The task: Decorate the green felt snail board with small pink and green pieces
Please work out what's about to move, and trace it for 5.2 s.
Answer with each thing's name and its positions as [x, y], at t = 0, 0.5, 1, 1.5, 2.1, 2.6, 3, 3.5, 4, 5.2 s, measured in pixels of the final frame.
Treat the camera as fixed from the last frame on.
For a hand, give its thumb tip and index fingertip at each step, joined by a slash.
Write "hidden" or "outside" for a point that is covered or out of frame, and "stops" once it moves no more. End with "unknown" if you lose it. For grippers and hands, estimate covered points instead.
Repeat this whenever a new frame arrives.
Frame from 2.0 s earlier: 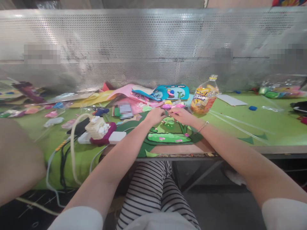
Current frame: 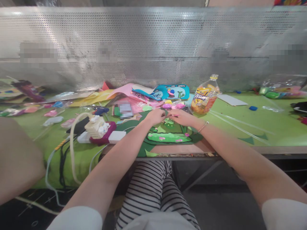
right hand: [169, 118]/[167, 120] [169, 118]/[166, 120] [169, 118]/[166, 121] [169, 118]/[166, 120] [170, 112]/[168, 117] stops

